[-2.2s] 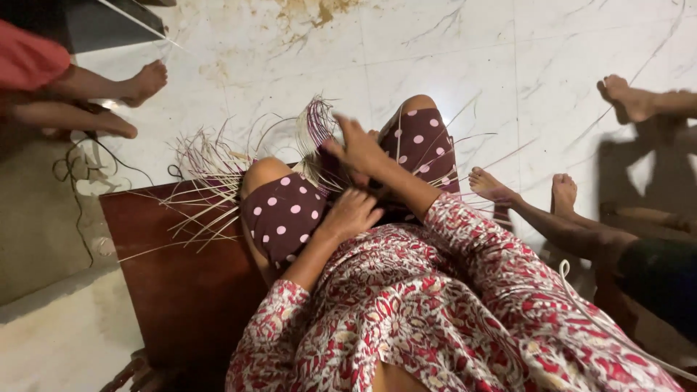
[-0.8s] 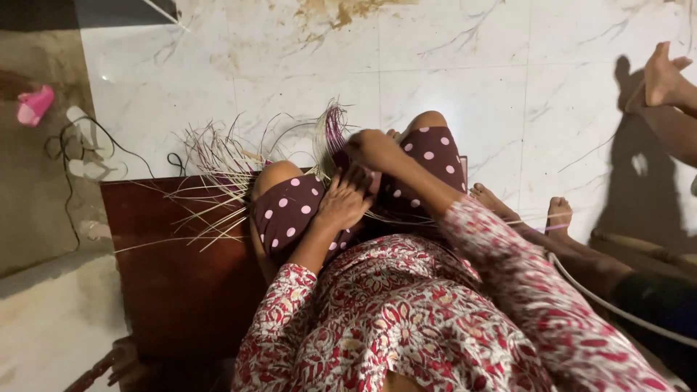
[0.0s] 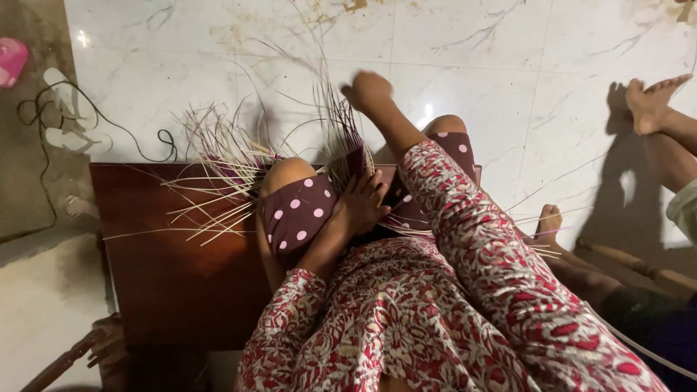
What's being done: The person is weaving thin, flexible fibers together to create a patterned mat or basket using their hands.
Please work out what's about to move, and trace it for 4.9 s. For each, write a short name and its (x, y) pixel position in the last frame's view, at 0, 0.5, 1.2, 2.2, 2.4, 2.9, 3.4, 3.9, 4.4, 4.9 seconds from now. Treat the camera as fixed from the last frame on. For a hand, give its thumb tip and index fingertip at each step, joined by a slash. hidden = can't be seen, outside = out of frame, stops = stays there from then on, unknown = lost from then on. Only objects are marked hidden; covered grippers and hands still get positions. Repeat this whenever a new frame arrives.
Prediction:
purple and cream woven fiber piece: (355, 163) (352, 165) (360, 174) (355, 174) (357, 180) (361, 158) (358, 160) (362, 171) (360, 171) (356, 174)
left hand: (391, 207)/(388, 182) (391, 211)/(380, 194) (368, 145)/(379, 141) (360, 144)/(359, 142) (370, 162)/(371, 158) (389, 197)/(387, 187) (386, 200)/(383, 193) (392, 121)/(388, 124) (360, 144)/(353, 148) (356, 151)/(352, 153)
right hand: (340, 85)/(358, 94) (283, 91)/(284, 89) (368, 149)/(362, 148) (360, 139)/(357, 144) (362, 133)/(358, 135) (456, 29)/(450, 39) (366, 144)/(366, 150) (370, 142)/(366, 147) (385, 132)/(380, 135) (366, 149)/(365, 155)

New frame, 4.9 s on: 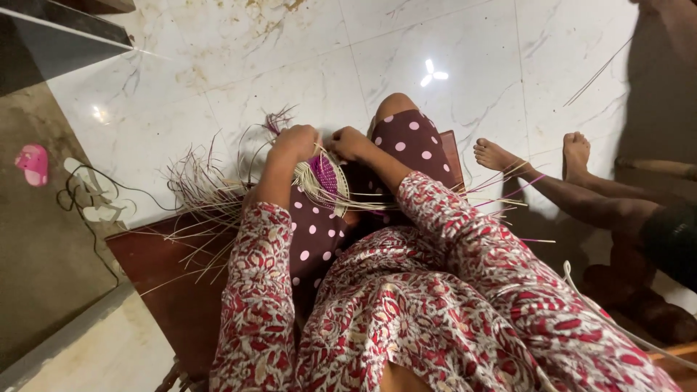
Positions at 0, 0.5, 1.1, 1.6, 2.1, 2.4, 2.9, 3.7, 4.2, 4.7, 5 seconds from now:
purple and cream woven fiber piece: (325, 174) (323, 171) (320, 172) (321, 171) (319, 170) (320, 170) (321, 169) (322, 169) (322, 168) (320, 164) (315, 161)
left hand: (317, 152)/(316, 154) (317, 150)/(315, 146) (326, 138)/(318, 145) (312, 151)/(310, 151) (317, 142)/(314, 140) (313, 148)/(312, 145) (313, 150)/(313, 145) (315, 144)/(316, 139) (323, 141)/(323, 140) (297, 173)/(296, 172) (291, 177)/(292, 177)
right hand: (325, 148)/(328, 153) (339, 141)/(331, 151) (332, 35)/(334, 46) (310, 146)/(324, 151) (357, 50)/(355, 60) (298, 95)/(301, 103) (318, 140)/(321, 140) (313, 143)/(326, 152) (360, 28)/(358, 42) (316, 136)/(318, 140) (316, 136)/(320, 140)

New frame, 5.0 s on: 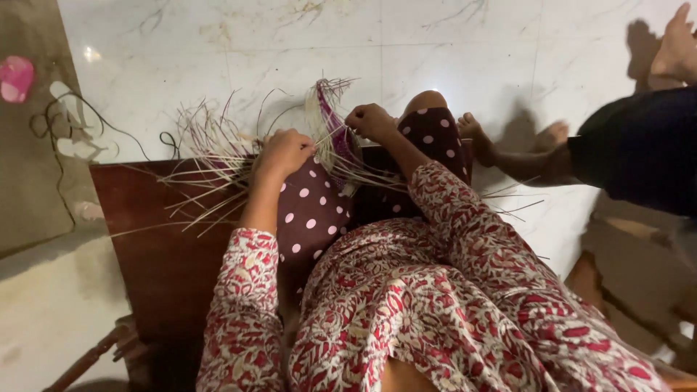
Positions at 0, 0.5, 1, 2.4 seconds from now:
left hand: (315, 150)/(316, 151) (312, 154)/(313, 156) (296, 172)/(299, 170) (263, 161)/(262, 161)
right hand: (347, 119)/(348, 124) (351, 122)/(350, 125) (350, 130)/(345, 122) (352, 135)/(347, 127)

